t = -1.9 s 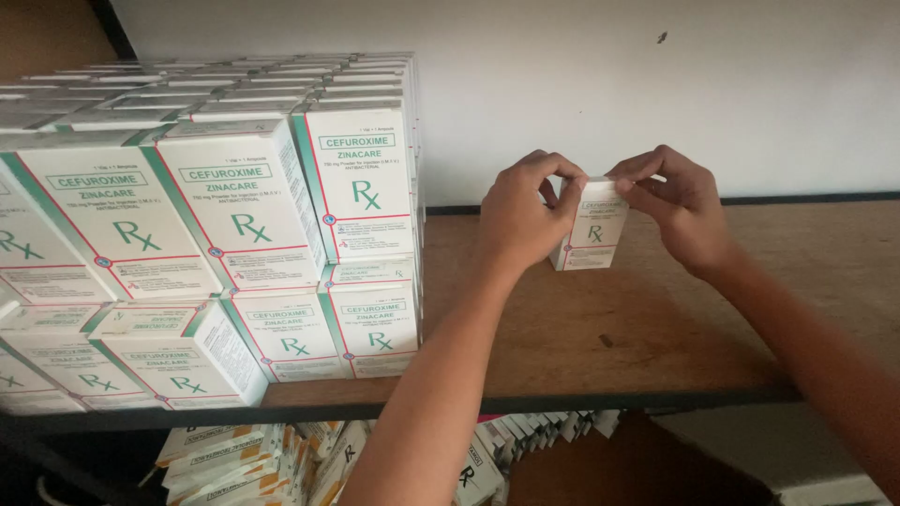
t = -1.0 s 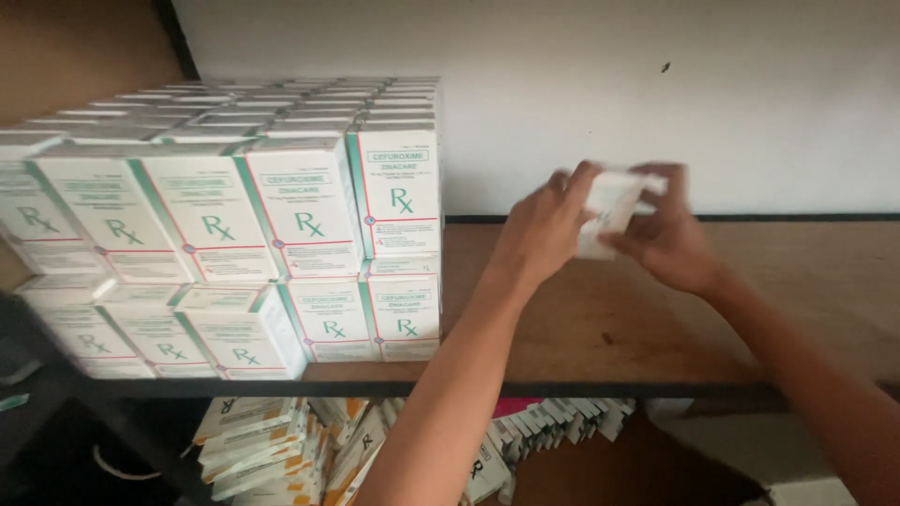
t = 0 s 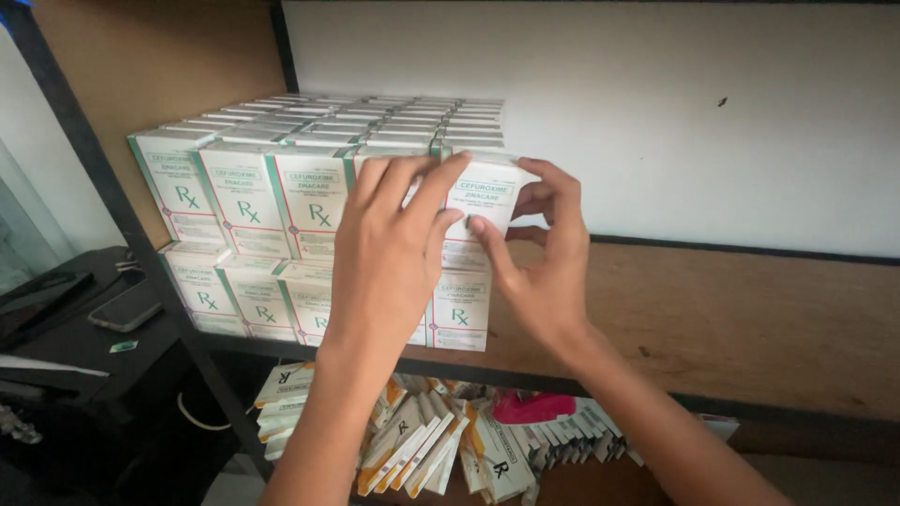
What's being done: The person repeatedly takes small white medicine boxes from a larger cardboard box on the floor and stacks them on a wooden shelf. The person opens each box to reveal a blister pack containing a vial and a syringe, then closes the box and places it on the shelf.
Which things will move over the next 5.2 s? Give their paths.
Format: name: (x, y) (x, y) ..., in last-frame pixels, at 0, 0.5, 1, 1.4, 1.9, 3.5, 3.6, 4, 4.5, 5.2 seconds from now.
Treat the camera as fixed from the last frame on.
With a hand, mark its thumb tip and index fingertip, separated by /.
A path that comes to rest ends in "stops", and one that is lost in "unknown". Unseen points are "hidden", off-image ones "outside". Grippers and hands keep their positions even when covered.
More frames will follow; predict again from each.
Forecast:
left hand: (458, 215)/(465, 152) (449, 233)/(452, 181) (451, 252)/(426, 184) (457, 260)/(432, 199) (643, 315)/(640, 267) unknown
right hand: (475, 222)/(526, 160) (466, 228)/(511, 156) (471, 249)/(517, 192) (495, 268)/(529, 210) (691, 433)/(722, 386) outside outside outside outside outside

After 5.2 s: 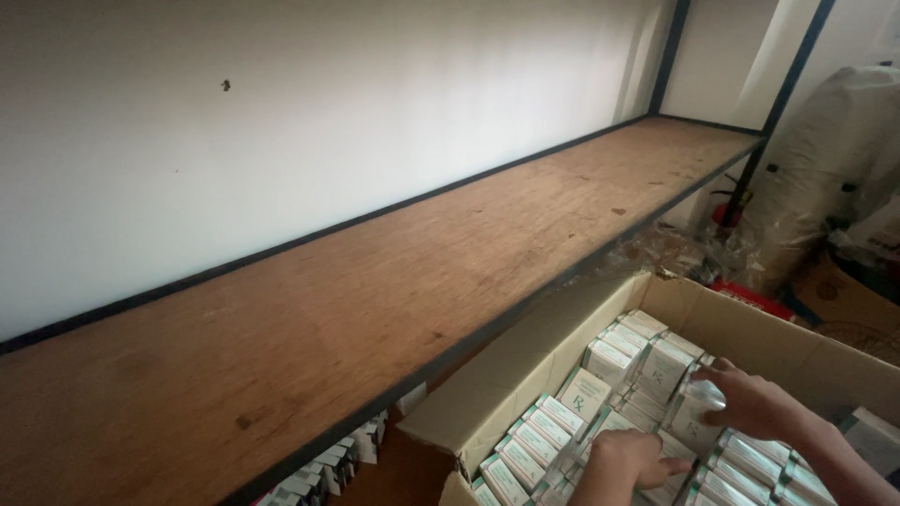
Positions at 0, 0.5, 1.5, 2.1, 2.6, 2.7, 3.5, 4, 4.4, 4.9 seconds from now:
white and green medicine box: (696, 415) (688, 406) (677, 318) (315, 235) (235, 229) (235, 234) (242, 241) (246, 247) (255, 249) (261, 262)
left hand: (691, 464)/(643, 468) (674, 429)/(636, 380) (662, 360)/(626, 319) (296, 254)/(294, 184) (223, 265)/(194, 191) (224, 259)/(191, 193) (198, 223)/(192, 208) (206, 246)/(204, 215) (209, 263)/(222, 227) (221, 267)/(226, 238)
right hand: (702, 424)/(691, 382) (688, 389)/(682, 373) (683, 328)/(672, 303) (336, 244)/(332, 199) (238, 253)/(227, 226) (237, 255)/(231, 231) (255, 253)/(255, 218) (260, 244)/(258, 217) (275, 283)/(272, 230) (264, 289)/(261, 246)

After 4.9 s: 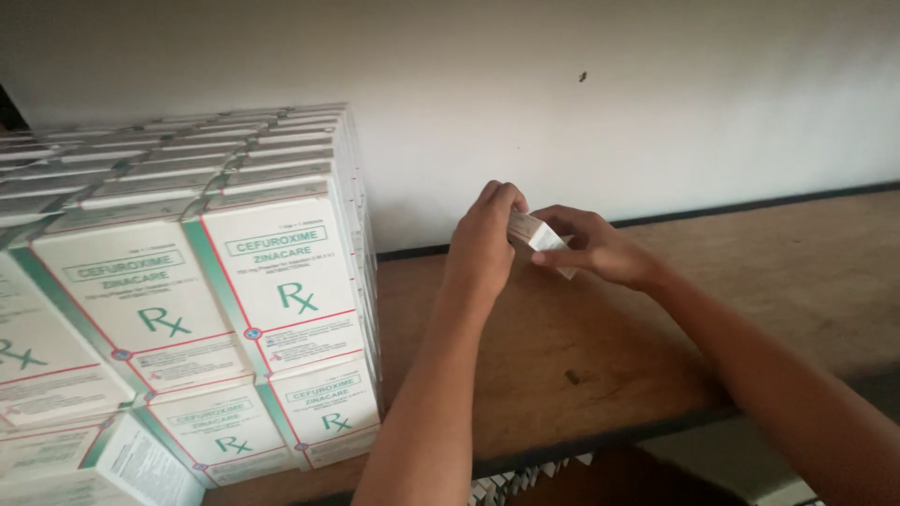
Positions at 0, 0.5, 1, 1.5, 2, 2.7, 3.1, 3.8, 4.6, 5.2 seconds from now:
white and green medicine box: (541, 243) (537, 237) (544, 237) (542, 234) (556, 224) (581, 238) (582, 237) (580, 223) (578, 231) (584, 231)
left hand: (505, 240)/(519, 215) (516, 244)/(526, 224) (530, 278)/(532, 235) (521, 275)/(528, 229) (517, 251)/(529, 213) (536, 248)/(528, 238) (537, 257)/(528, 237) (535, 225)/(531, 219) (540, 245)/(536, 246) (537, 233)/(526, 230)
right hand: (535, 268)/(529, 229) (528, 275)/(537, 212) (530, 289)/(535, 223) (525, 284)/(532, 217) (549, 246)/(541, 220) (561, 230)/(565, 230) (559, 233)/(562, 227) (571, 214)/(566, 222) (560, 225)/(559, 224) (563, 212)/(562, 226)

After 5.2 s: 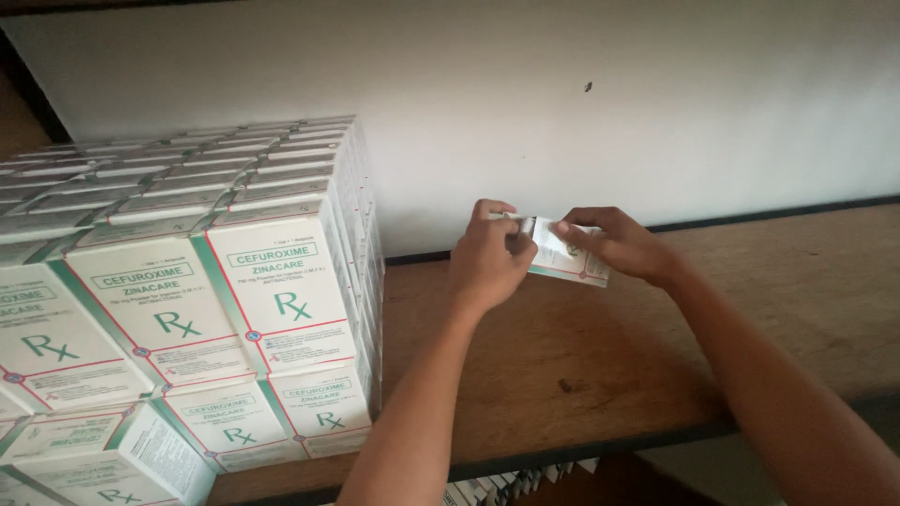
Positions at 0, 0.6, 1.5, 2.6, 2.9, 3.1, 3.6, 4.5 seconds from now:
white and green medicine box: (568, 252) (587, 252) (590, 276) stops
white blister tray with vial and ampoule: (523, 228) (515, 239) (530, 232) (549, 210) (546, 196) (546, 194) (549, 189) (539, 189)
folded paper leaflet: hidden (504, 236) (506, 232) (511, 305) stops
left hand: (529, 249)/(519, 245) (496, 229)/(489, 237) (493, 224)/(495, 237) (502, 268)/(497, 247) (521, 220)/(510, 210) (538, 227)/(532, 219) (539, 221)/(533, 215) (535, 221)/(523, 215)
right hand: (556, 228)/(558, 241) (572, 225)/(581, 247) (592, 198)/(583, 223) (574, 215)/(570, 216) (569, 211)/(556, 217) (567, 209)/(551, 209) (561, 208)/(544, 208) (546, 215)/(534, 209)

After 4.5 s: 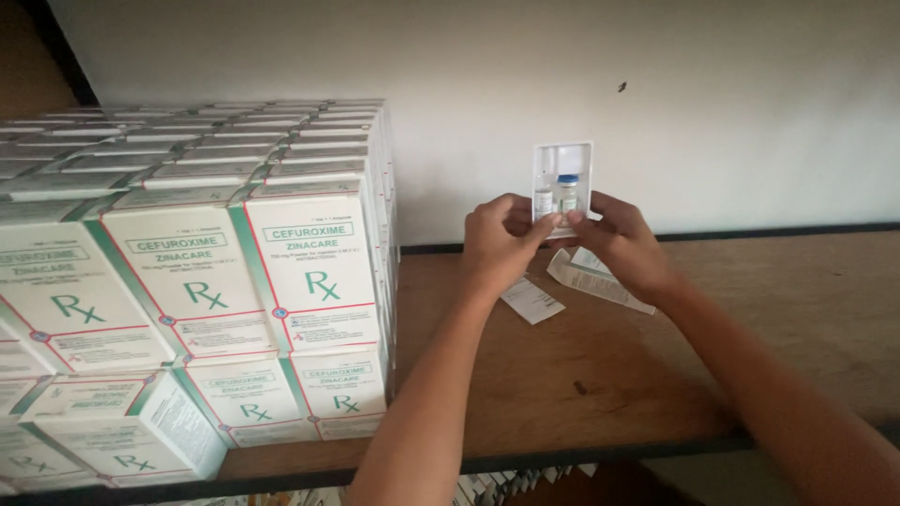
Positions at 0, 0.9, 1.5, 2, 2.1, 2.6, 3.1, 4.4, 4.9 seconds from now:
white and green medicine box: (600, 280) (600, 280) (600, 280) (600, 280) (600, 280) (600, 280) (600, 280) (605, 273) (584, 254)
white blister tray with vial and ampoule: (562, 188) (504, 161) (504, 161) (547, 200) (547, 203) (546, 208) (527, 194) (533, 213) (528, 204)
folded paper leaflet: (530, 299) (530, 299) (539, 248) (582, 233) (582, 231) (557, 255) (558, 226) (536, 201) (529, 193)
left hand: (557, 220)/(544, 213) (512, 186)/(510, 190) (520, 180)/(487, 172) (556, 215)/(534, 200) (556, 216)/(538, 202) (556, 217)/(540, 198) (542, 208)/(495, 162) (533, 204)/(514, 200) (532, 201)/(509, 192)
right hand: (568, 214)/(555, 208) (541, 272)/(547, 258) (569, 230)/(572, 216) (591, 219)/(612, 189) (587, 218)/(605, 185) (578, 236)/(567, 190) (567, 238)/(570, 173) (582, 283)/(580, 253) (566, 276)/(570, 213)

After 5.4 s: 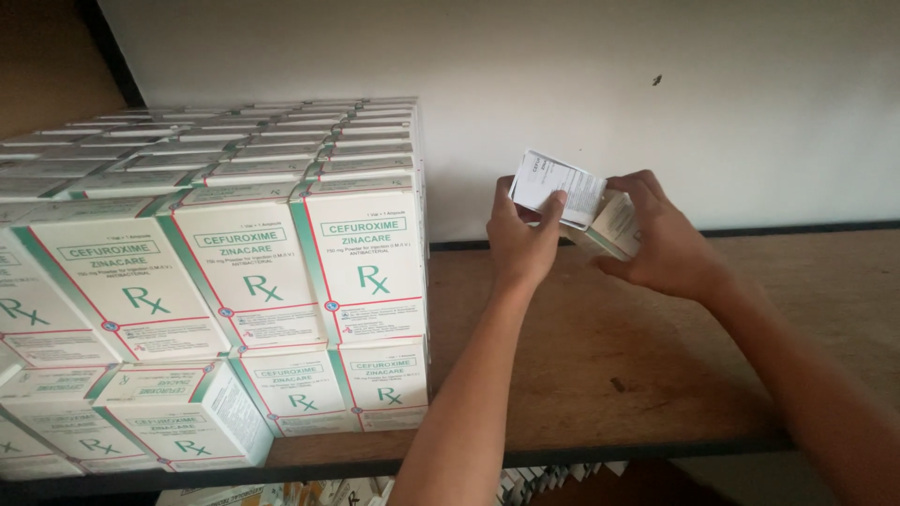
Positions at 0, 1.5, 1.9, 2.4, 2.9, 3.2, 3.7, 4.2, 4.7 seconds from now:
white blister tray with vial and ampoule: (555, 195) (567, 189) (568, 189) (570, 193) (577, 197) (580, 198) (594, 201) hidden hidden
folded paper leaflet: (558, 187) (569, 179) (569, 182) (571, 186) (580, 192) (583, 194) (598, 198) hidden hidden
left hand: (562, 196)/(539, 186) (571, 187)/(548, 184) (567, 192)/(550, 183) (570, 196)/(552, 184) (572, 190)/(562, 199) (565, 184)/(557, 198) (575, 194)/(575, 214) (588, 209)/(586, 218) (595, 209)/(591, 231)
right hand: (593, 268)/(608, 185) (585, 253)/(621, 159) (592, 251)/(630, 171) (597, 255)/(622, 173) (599, 259)/(620, 179) stops

